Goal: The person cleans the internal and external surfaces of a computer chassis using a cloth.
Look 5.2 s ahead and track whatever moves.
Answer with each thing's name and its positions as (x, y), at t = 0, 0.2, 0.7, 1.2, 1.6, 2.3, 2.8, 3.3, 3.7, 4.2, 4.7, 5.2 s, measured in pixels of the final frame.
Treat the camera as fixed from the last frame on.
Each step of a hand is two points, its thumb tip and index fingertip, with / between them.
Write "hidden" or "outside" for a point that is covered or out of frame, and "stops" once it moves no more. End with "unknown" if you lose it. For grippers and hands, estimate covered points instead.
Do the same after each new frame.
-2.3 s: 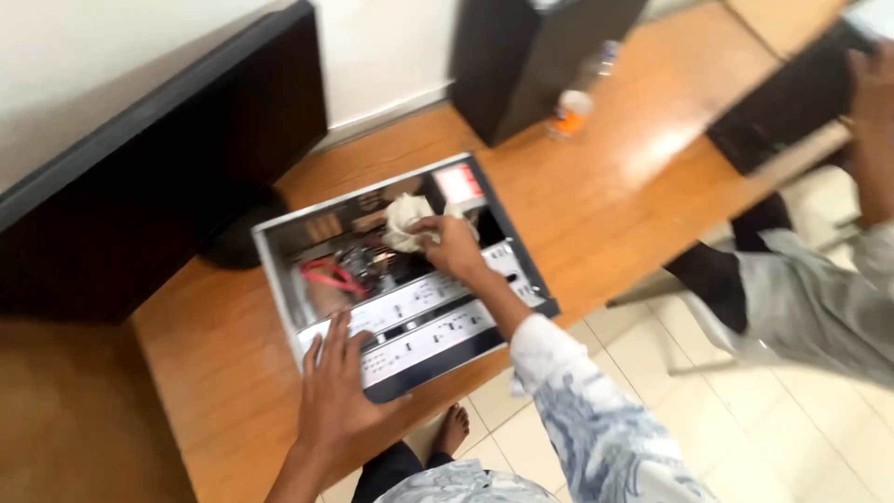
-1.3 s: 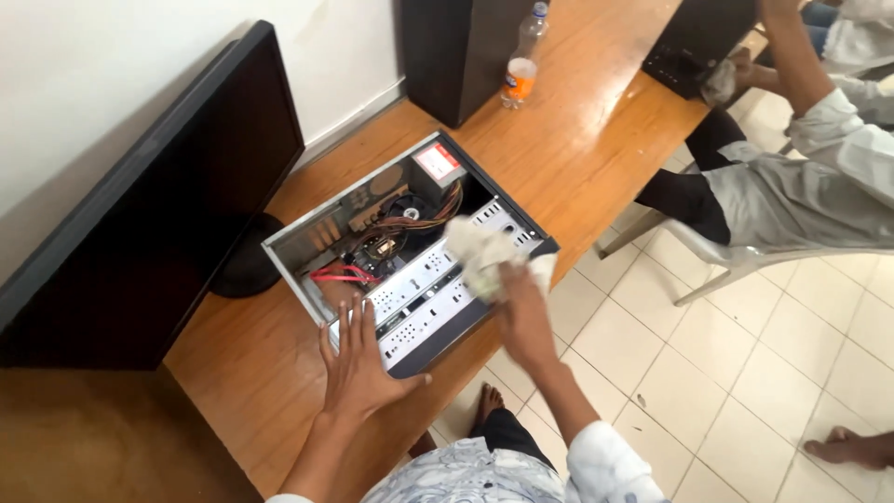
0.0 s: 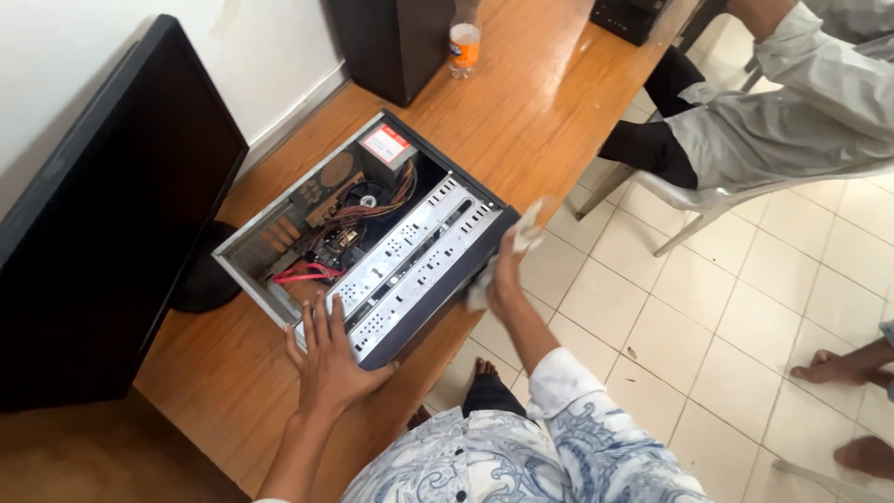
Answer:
off-white cleaning cloth: (514, 245) (488, 207) (475, 222) (431, 254) (427, 243) (418, 248) (418, 260) (432, 248) (426, 250) (368, 288) (414, 248) (518, 158)
right hand: (513, 231)/(505, 231) (486, 216)/(504, 204) (451, 248)/(462, 223) (408, 286)/(408, 253) (404, 277)/(413, 239) (426, 270)/(432, 234) (445, 263)/(443, 251) (445, 256)/(450, 247) (448, 261)/(445, 241) (389, 318)/(382, 295) (456, 217)/(460, 206) (558, 125)/(561, 109)

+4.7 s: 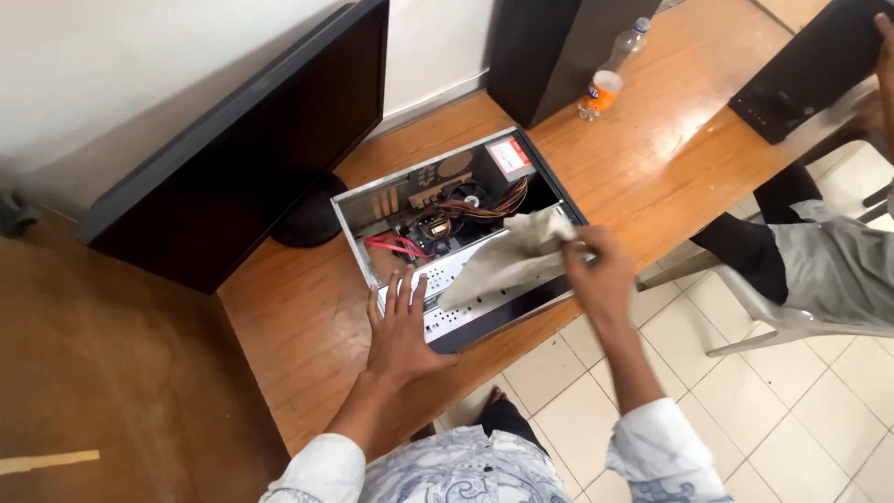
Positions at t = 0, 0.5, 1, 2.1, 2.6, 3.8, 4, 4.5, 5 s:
off-white cleaning cloth: (510, 258) (659, 207) (551, 253) (491, 291) (519, 257) (462, 278) (440, 280) (404, 302) (442, 304)
left hand: (454, 362)/(418, 275) (451, 361)/(416, 274) (451, 361)/(415, 273) (413, 347)/(417, 276) (452, 359)/(417, 272) (446, 368)/(378, 323) (440, 365)/(389, 321) (422, 365)/(413, 344) (434, 359)/(415, 324)
right hand: (566, 242)/(572, 233) (718, 188)/(724, 174) (618, 300)/(609, 284) (480, 331)/(475, 331) (514, 260)/(538, 223) (463, 314)/(468, 269) (431, 310)/(445, 289) (397, 353)/(395, 321) (442, 346)/(445, 301)

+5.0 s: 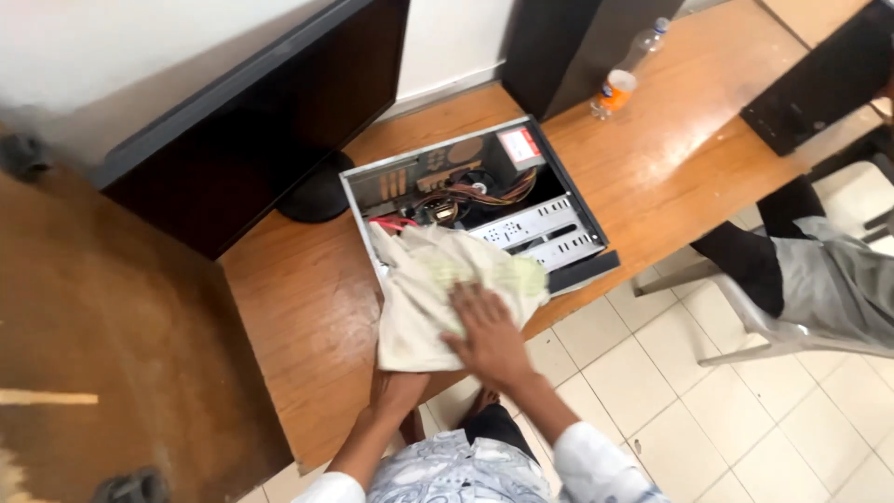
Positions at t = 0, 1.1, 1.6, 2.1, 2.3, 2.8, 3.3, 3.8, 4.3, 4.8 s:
off-white cleaning cloth: (447, 291) (565, 257) (566, 282) (555, 303) (538, 314) (607, 241) (561, 205) (537, 180) (536, 165) (553, 218)
open computer chassis: (475, 224) (468, 239) (470, 244) (484, 234) (483, 235) (475, 230) (479, 229) (486, 231) (483, 225) (479, 232)
left hand: (435, 345)/(419, 309) (452, 353)/(426, 286) (444, 357)/(429, 285) (455, 346)/(433, 281) (454, 351)/(437, 277) (448, 353)/(437, 278) (446, 349)/(431, 271) (433, 342)/(431, 279) (427, 336)/(427, 275) (425, 337)/(426, 275)
right hand: (444, 332)/(450, 289) (582, 260)/(608, 278) (581, 274)/(594, 292) (552, 311)/(519, 287) (544, 301)/(500, 279) (623, 241)/(624, 246) (568, 188)/(574, 203) (541, 168)/(550, 167) (543, 163)/(537, 162) (545, 229)/(536, 232)

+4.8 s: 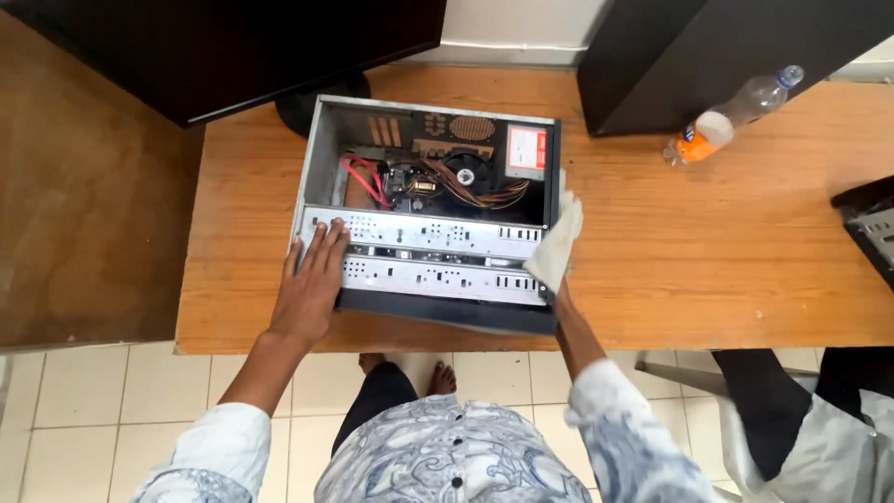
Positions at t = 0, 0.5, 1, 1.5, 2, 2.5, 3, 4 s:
off-white cleaning cloth: (557, 245) (564, 235) (578, 355) (535, 327) (411, 277) (381, 255) (365, 255) (522, 266)
open computer chassis: (430, 214) (438, 209) (440, 210) (442, 201) (438, 206) (415, 204) (426, 200) (405, 208)
left hand: (315, 288)/(344, 229) (332, 302)/(351, 228) (333, 296)/(357, 226) (331, 298)/(352, 221) (335, 313)/(331, 217) (316, 308)/(322, 222) (318, 314)/(331, 244) (312, 314)/(321, 231)
right hand: (541, 251)/(533, 250) (558, 234)/(545, 233) (641, 359)/(589, 328) (599, 318)/(547, 292) (397, 334)/(416, 310) (357, 286)/(381, 281) (311, 285)/(337, 254) (485, 245)/(535, 234)

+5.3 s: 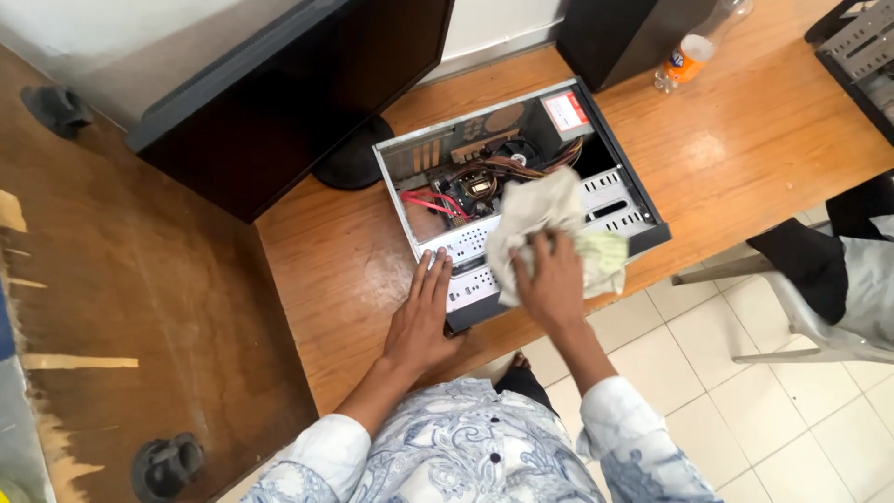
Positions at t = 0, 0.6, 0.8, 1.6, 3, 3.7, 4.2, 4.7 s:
off-white cleaning cloth: (552, 235) (512, 252) (501, 253) (581, 233) (647, 222) (623, 233) (615, 234) (596, 244)
left hand: (465, 334)/(447, 258) (465, 334)/(445, 259) (470, 328)/(439, 254) (469, 331)/(440, 254) (485, 331)/(460, 257) (482, 329)/(457, 257) (517, 291)/(472, 231) (522, 271)/(482, 225)
right hand: (508, 260)/(523, 240) (478, 284)/(483, 266) (461, 284)/(469, 265) (575, 274)/(577, 255) (661, 228)/(665, 228) (584, 260)/(625, 242) (564, 271)/(617, 259) (545, 282)/(602, 272)

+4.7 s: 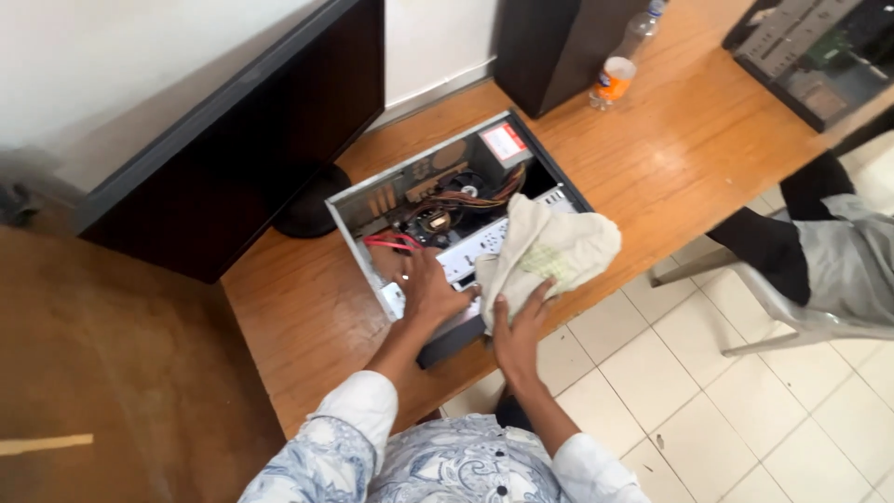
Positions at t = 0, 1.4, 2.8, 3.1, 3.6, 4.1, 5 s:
off-white cleaning cloth: (542, 254) (496, 267) (359, 257) (361, 260) (359, 267) (569, 322) (555, 315)
open computer chassis: (461, 231) (474, 234) (479, 237) (483, 242) (470, 239) (464, 248) (457, 247)
left hand: (477, 290)/(434, 252) (494, 373)/(413, 301) (490, 381)/(449, 332) (493, 382)/(423, 329) (487, 383)/(454, 342) (476, 383)/(401, 316) (465, 388)/(472, 334)
right hand: (500, 298)/(552, 280) (487, 319)/(481, 284) (386, 294)/(363, 266) (386, 300)/(366, 267) (389, 326)/(364, 292) (608, 334)/(580, 314) (505, 307)/(529, 304)

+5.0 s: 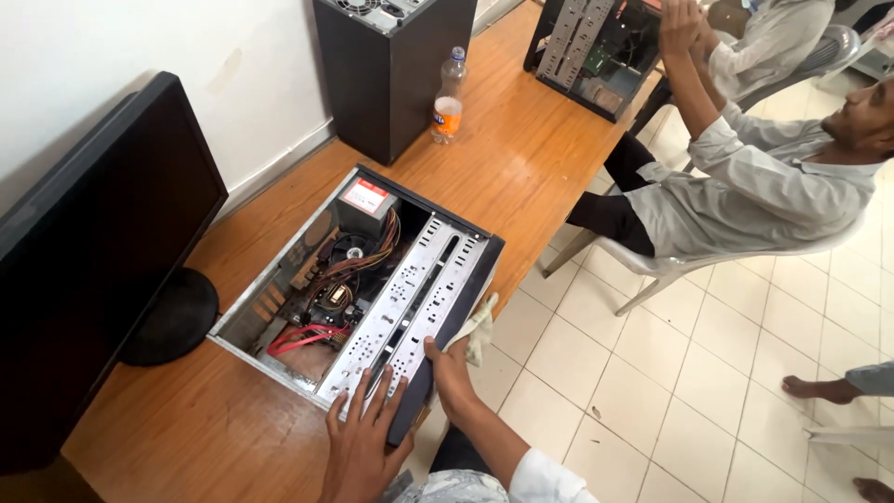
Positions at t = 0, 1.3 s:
off-white cleaning cloth: (476, 330) (417, 298)
right hand: (428, 339)/(451, 328) (430, 346)/(430, 322)

